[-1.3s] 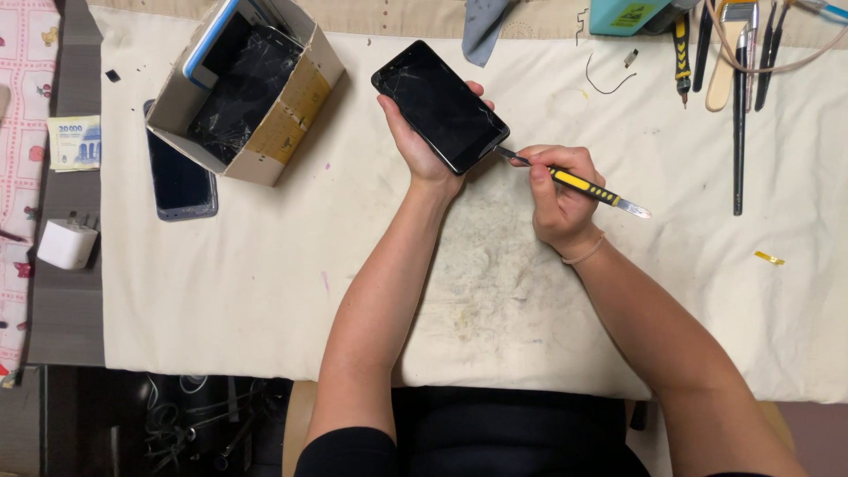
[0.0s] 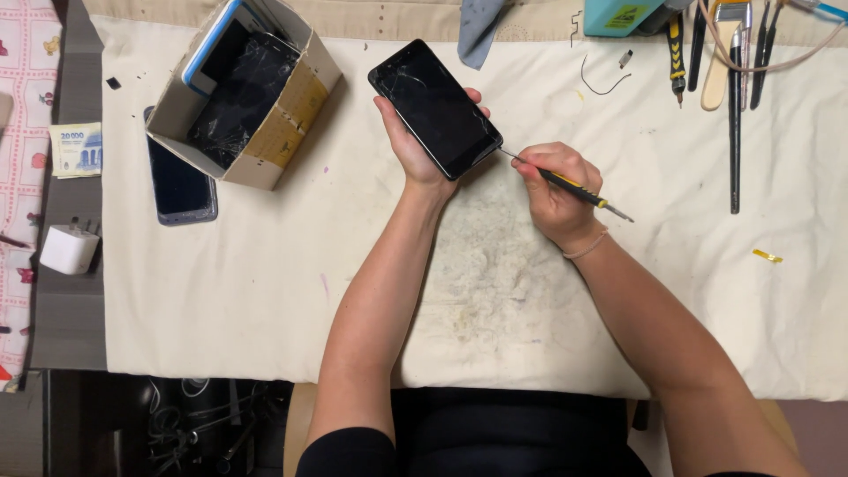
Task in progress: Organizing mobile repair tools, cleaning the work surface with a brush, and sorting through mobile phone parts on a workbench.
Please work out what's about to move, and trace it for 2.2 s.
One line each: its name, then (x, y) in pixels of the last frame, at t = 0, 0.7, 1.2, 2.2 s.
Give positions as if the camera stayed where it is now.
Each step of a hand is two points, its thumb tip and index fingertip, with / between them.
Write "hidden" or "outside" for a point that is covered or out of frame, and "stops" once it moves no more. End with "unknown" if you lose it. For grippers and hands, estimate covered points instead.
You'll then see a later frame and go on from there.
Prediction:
black smartphone with cracked screen: (435, 109) (435, 109) (448, 97) (545, 149)
yellow and black pry tool: (567, 184) (574, 172) (602, 146) (600, 162)
left hand: (375, 97)/(451, 87) (373, 95)/(448, 84) (431, 107)/(467, 66) (523, 170)/(549, 85)
right hand: (525, 162)/(532, 161) (538, 156)/(537, 153) (591, 122)/(574, 114) (561, 179)/(582, 153)

